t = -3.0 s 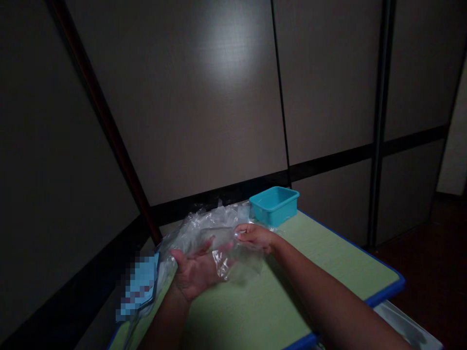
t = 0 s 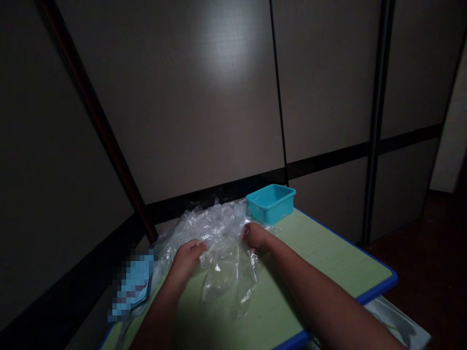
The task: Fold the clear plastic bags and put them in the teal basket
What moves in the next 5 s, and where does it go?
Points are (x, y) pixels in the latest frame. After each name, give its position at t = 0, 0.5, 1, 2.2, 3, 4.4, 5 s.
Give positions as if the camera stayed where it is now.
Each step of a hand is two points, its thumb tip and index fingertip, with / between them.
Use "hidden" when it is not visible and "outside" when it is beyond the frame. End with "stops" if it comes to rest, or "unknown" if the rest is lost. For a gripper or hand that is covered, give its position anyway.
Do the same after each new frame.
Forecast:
clear plastic bag: (226, 272) (226, 288) (224, 295) (227, 289) (222, 310) (224, 313) (229, 301)
left hand: (208, 243)/(205, 251) (204, 235)/(205, 233) (210, 245)/(207, 255) (254, 321)/(242, 274) outside/(204, 319) (190, 335)/(184, 306) (234, 304)/(226, 271)
right hand: (241, 240)/(242, 238) (231, 239)/(231, 240) (237, 244)/(235, 246) (227, 239)/(227, 240) (224, 256)/(231, 262) stops

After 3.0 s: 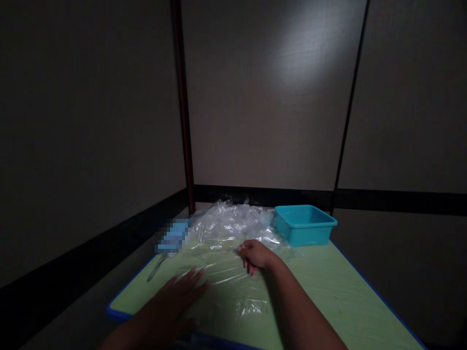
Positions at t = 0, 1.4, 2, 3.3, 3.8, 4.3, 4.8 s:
left hand: (195, 324)/(208, 285) (196, 291)/(197, 269) (233, 290)/(235, 261) (237, 300)/(240, 267) (238, 281)/(238, 259) (219, 267)/(220, 250) outside/(230, 305)
right hand: (238, 250)/(242, 257) (238, 250)/(241, 258) (237, 250)/(243, 260) (236, 249)/(239, 261) (236, 256)/(237, 272) (235, 256)/(236, 270) (235, 255)/(236, 268)

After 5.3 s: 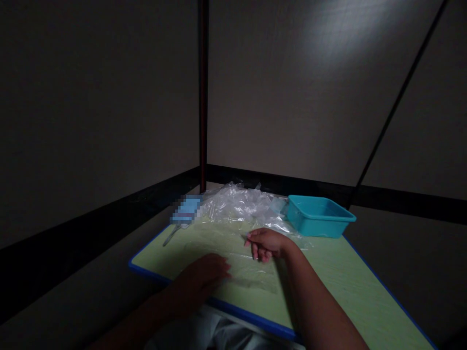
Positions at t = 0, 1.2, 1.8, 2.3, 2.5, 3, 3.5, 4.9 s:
clear plastic bag: (233, 268) (236, 265) (233, 265) (229, 259) (232, 262) (238, 265) (237, 265) (241, 258)
left hand: (222, 279)/(233, 277) (229, 260)/(231, 242) (233, 324)/(249, 281) (235, 316)/(246, 287) (232, 319)/(247, 287) (231, 308)/(246, 282) outside/(283, 291) (233, 230)/(236, 223)
right hand: (247, 236)/(247, 246) (252, 274)/(252, 272) (250, 272)/(256, 268) (237, 274)/(238, 254) (230, 303)/(238, 271) (249, 292)/(266, 274) (263, 315)/(270, 286) (280, 294)/(290, 267)

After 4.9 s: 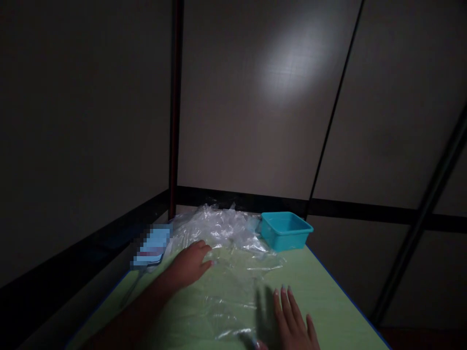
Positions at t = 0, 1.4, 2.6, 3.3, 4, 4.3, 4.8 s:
clear plastic bag: (223, 294) (211, 301) (215, 303) (215, 302) (217, 303) (215, 302) (218, 297)
left hand: (212, 262)/(214, 252) (210, 252)/(209, 255) (212, 264)/(212, 260) (213, 257)/(212, 272) (215, 293)/(215, 275) (213, 297)/(213, 275) (218, 303)/(215, 276)
right hand: (265, 324)/(271, 290) (235, 280)/(225, 275) (235, 281)/(230, 275) (235, 269)/(230, 270) (242, 271)/(232, 271) (238, 267)/(234, 267) (245, 255)/(241, 253)

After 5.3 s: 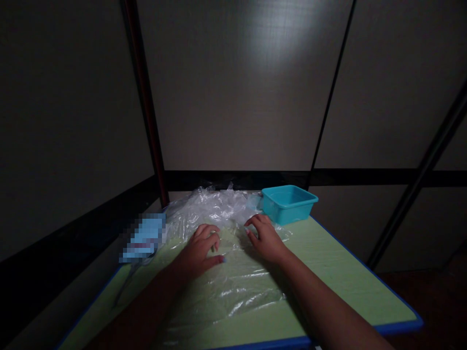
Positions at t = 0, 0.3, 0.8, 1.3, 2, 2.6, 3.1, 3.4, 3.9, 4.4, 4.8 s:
clear plastic bag: (225, 280) (225, 279) (228, 277) (225, 278) (226, 280) (227, 280) (226, 267) stops
left hand: (226, 260)/(217, 252) (205, 229)/(191, 240) (205, 234)/(192, 245) (200, 231)/(195, 245) (208, 250)/(202, 248) (209, 253)/(198, 257) (207, 243)/(196, 244) (205, 237)/(198, 243) (209, 241)/(208, 238) (222, 270)/(227, 247) (222, 269)/(227, 246)
right hand: (249, 231)/(246, 226) (254, 217)/(258, 223) (271, 206)/(275, 219) (251, 228)/(262, 236) (255, 249)/(260, 247) (257, 252)/(255, 251) (263, 244)/(258, 245) (264, 243)/(259, 244) (262, 239)/(260, 241) (254, 232)/(253, 231) (244, 243)/(236, 241)

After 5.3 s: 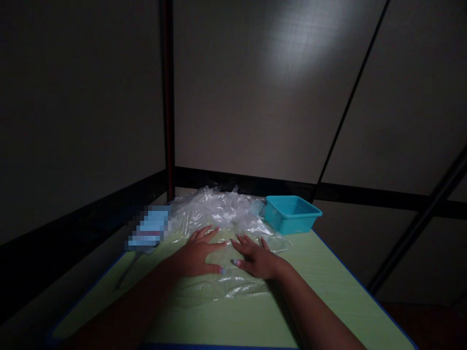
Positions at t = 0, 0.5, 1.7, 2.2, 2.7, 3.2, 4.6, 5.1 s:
clear plastic bag: (225, 267) (224, 265) (227, 277) (221, 289) (220, 296) (222, 295) (229, 293) (232, 290)
left hand: (219, 274)/(227, 243) (219, 270)/(226, 244) outside/(242, 324) outside/(213, 310) outside/(201, 321) (188, 348)/(213, 323) (209, 281)/(208, 281) (208, 281)/(210, 284)
right hand: (236, 264)/(232, 240) (237, 263)/(234, 239) (253, 230)/(251, 218) (251, 231)/(250, 219) (250, 233)/(249, 221) (249, 235)/(248, 224) (247, 290)/(244, 290) (246, 281)/(245, 282)

